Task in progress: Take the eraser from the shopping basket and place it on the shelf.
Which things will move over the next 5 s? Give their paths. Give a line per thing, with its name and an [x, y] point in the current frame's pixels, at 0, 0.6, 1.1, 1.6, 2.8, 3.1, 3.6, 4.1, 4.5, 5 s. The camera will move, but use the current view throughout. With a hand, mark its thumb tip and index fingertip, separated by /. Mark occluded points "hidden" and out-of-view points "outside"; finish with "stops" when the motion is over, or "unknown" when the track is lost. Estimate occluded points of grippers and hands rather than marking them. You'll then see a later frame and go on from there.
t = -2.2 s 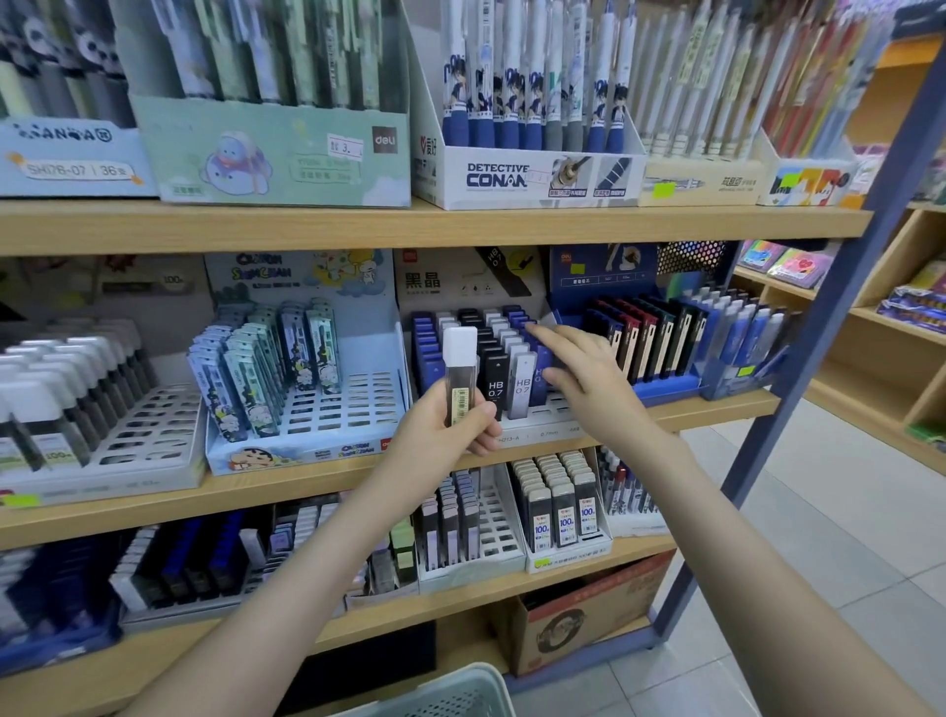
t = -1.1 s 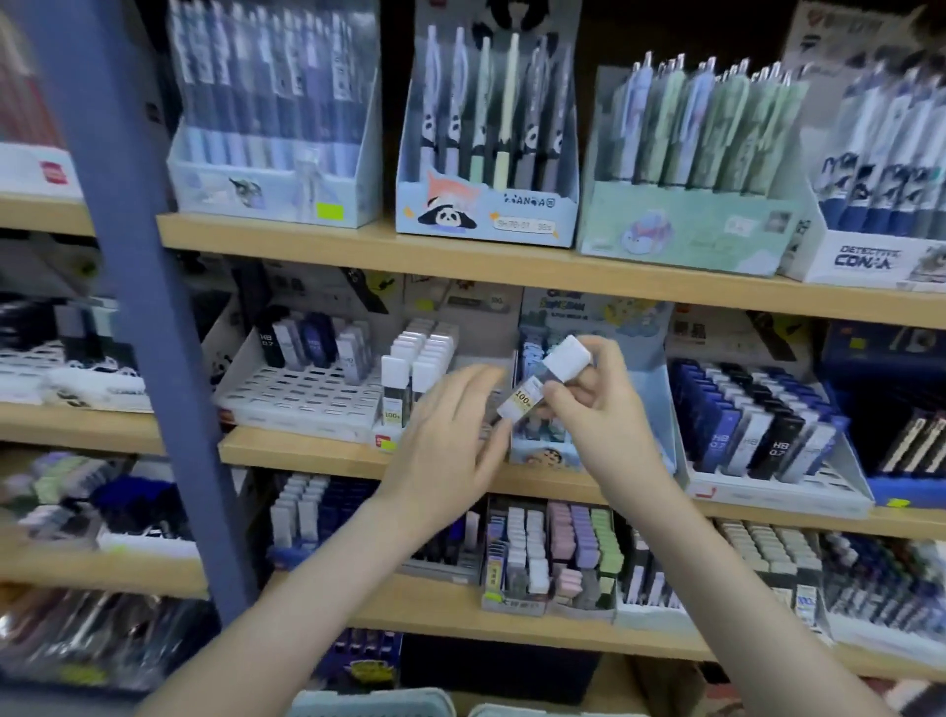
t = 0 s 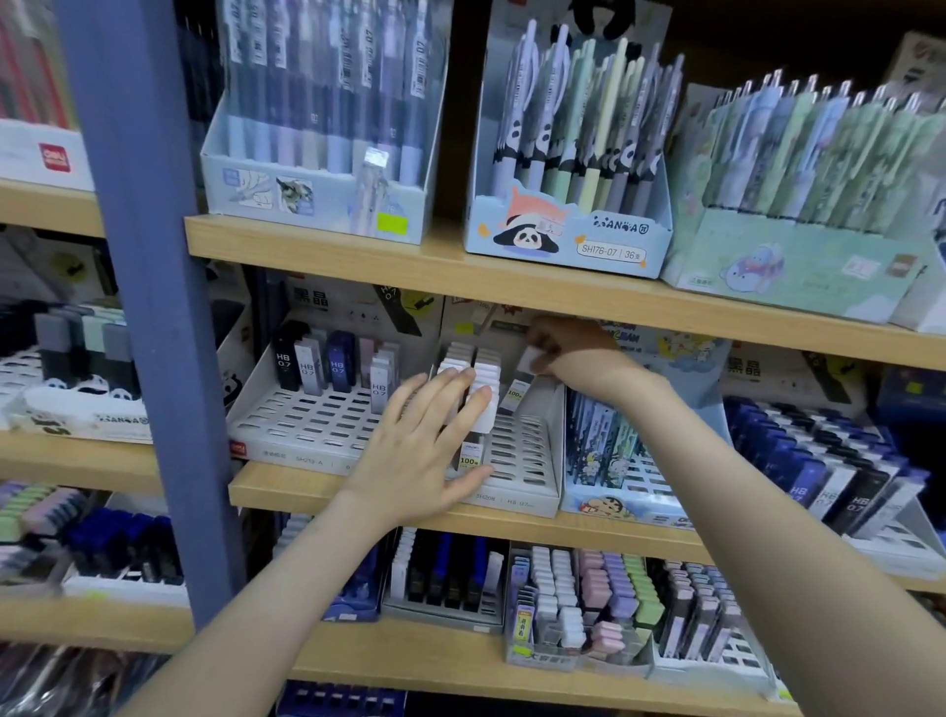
dark blue lead refill case: hidden hidden hidden outside outside outside outside outside [331, 699] [360, 662]
teal cartoon lead refill case: hidden hidden hidden hidden hidden hidden hidden hidden [316, 714] [340, 626]
left hand: [489, 455]/[480, 380] [487, 452]/[481, 380] [486, 451]/[481, 384] [365, 617]/[376, 563] outside outside outside outside outside/[327, 714] [372, 647]/[395, 662]
right hand: [539, 362]/[526, 345] [561, 354]/[514, 339] [530, 378]/[508, 349] [416, 603]/[398, 565] outside outside outside outside [305, 700]/[300, 679] [367, 590]/[350, 598]

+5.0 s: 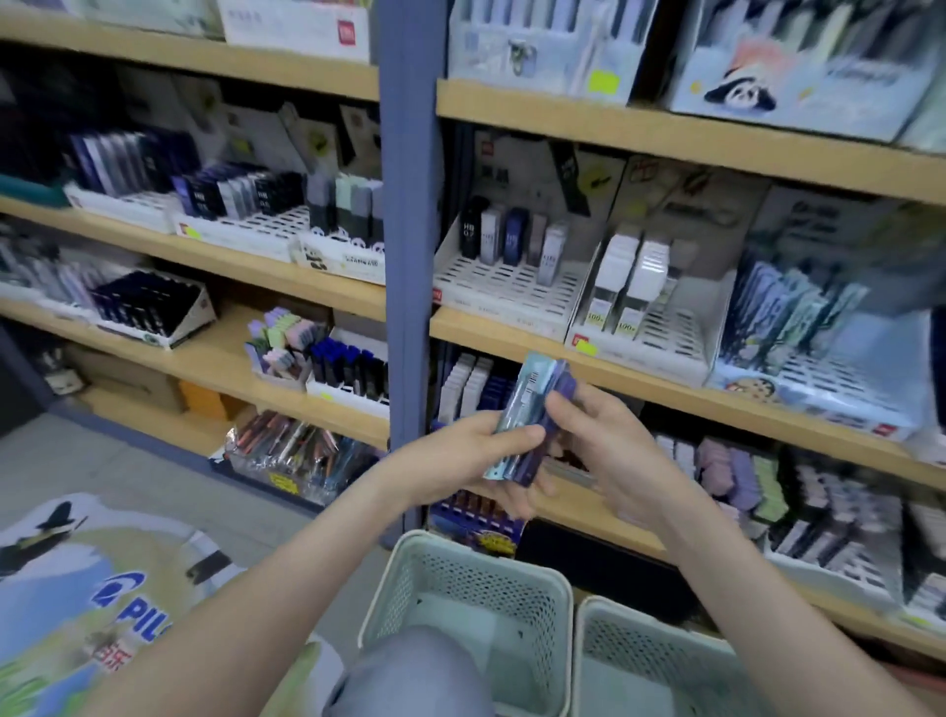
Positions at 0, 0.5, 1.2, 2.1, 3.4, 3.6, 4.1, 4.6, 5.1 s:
dark blue lead refill case: [545, 424] [637, 385] outside outside outside stops
light blue cartoon lead refill case: [538, 414] [618, 362] outside outside [882, 304] [867, 300] [863, 298] [861, 298] [844, 303]
teal cartoon lead refill case: [519, 415] [574, 364] outside outside [747, 311] [752, 314] [748, 307] [752, 309] [759, 315]
left hand: [543, 431]/[555, 451] [598, 394]/[612, 398] outside outside [762, 307]/[764, 345] [761, 312]/[766, 344] [757, 304]/[777, 334] [760, 307]/[781, 337] [772, 316]/[788, 343]
right hand: [541, 395]/[523, 403] [633, 350]/[638, 347] outside outside [831, 317]/[841, 316] [823, 313]/[839, 321] [823, 315]/[840, 248] [839, 301]/[846, 252] [819, 315]/[824, 263]

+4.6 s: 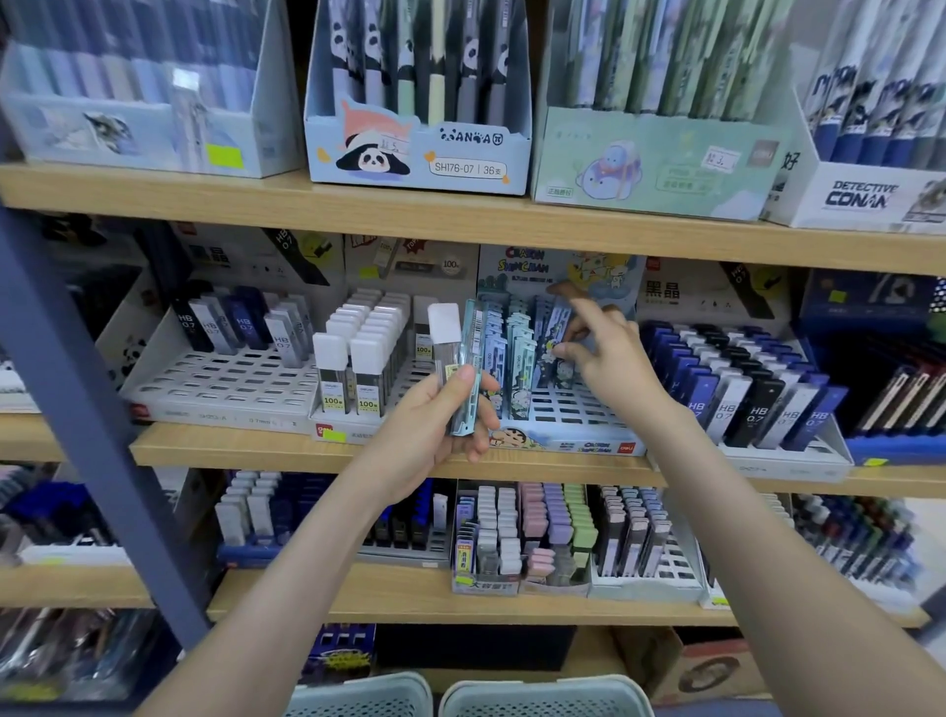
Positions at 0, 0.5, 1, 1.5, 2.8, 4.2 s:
teal cartoon lead refill case: [467, 368] [471, 375] [471, 375] [507, 384] [583, 349] [572, 354]
white-capped clear lead refill case: [448, 355] [450, 360] [450, 362] [485, 369] [477, 372] [466, 348]
left hand: [473, 366]/[501, 391] [478, 375]/[506, 396] [478, 374]/[505, 397] [512, 380]/[538, 413] [511, 400]/[512, 415] [491, 369]/[507, 383]
right hand: [562, 336]/[555, 290] [554, 351]/[542, 303] [553, 347]/[535, 305] [545, 369]/[539, 327] [584, 349]/[602, 360] [562, 354]/[576, 305]

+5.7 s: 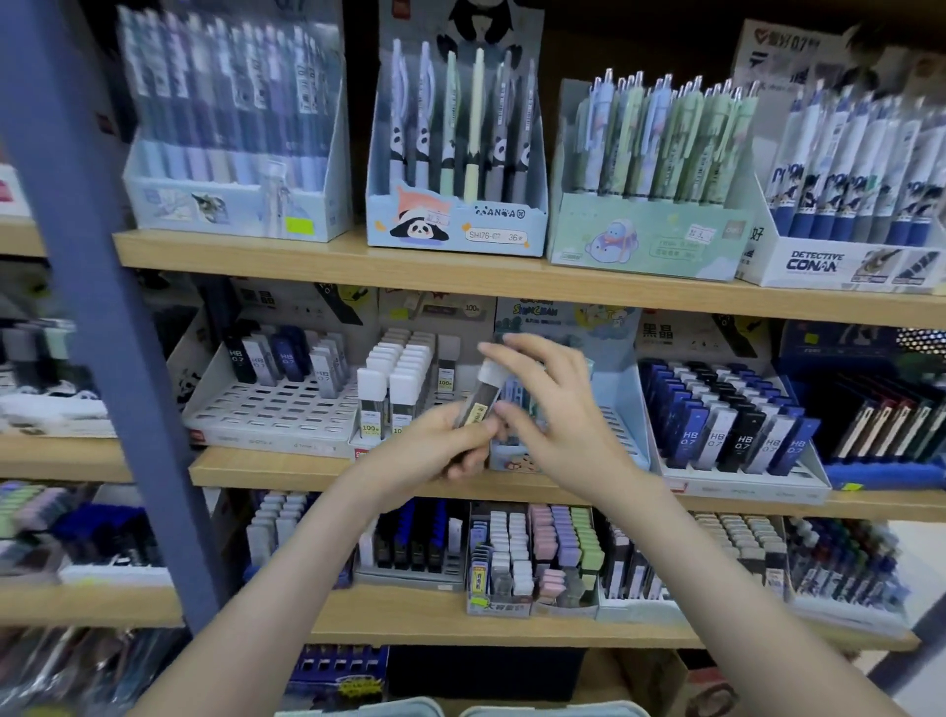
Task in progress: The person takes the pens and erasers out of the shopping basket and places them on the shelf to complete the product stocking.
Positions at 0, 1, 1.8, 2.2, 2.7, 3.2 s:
white-capped clear lead refill case: [480, 402] [453, 361] [457, 358] [446, 364] [442, 368] [442, 359]
left hand: [498, 417]/[501, 440] [407, 416]/[405, 366] [415, 425]/[402, 360] [419, 425]/[409, 356] [418, 423]/[407, 360] [428, 454]/[411, 362]
right hand: [498, 395]/[484, 342] [461, 340]/[458, 326] [470, 343]/[455, 334] [469, 330]/[453, 324] [463, 378]/[440, 329] [427, 367]/[444, 333]

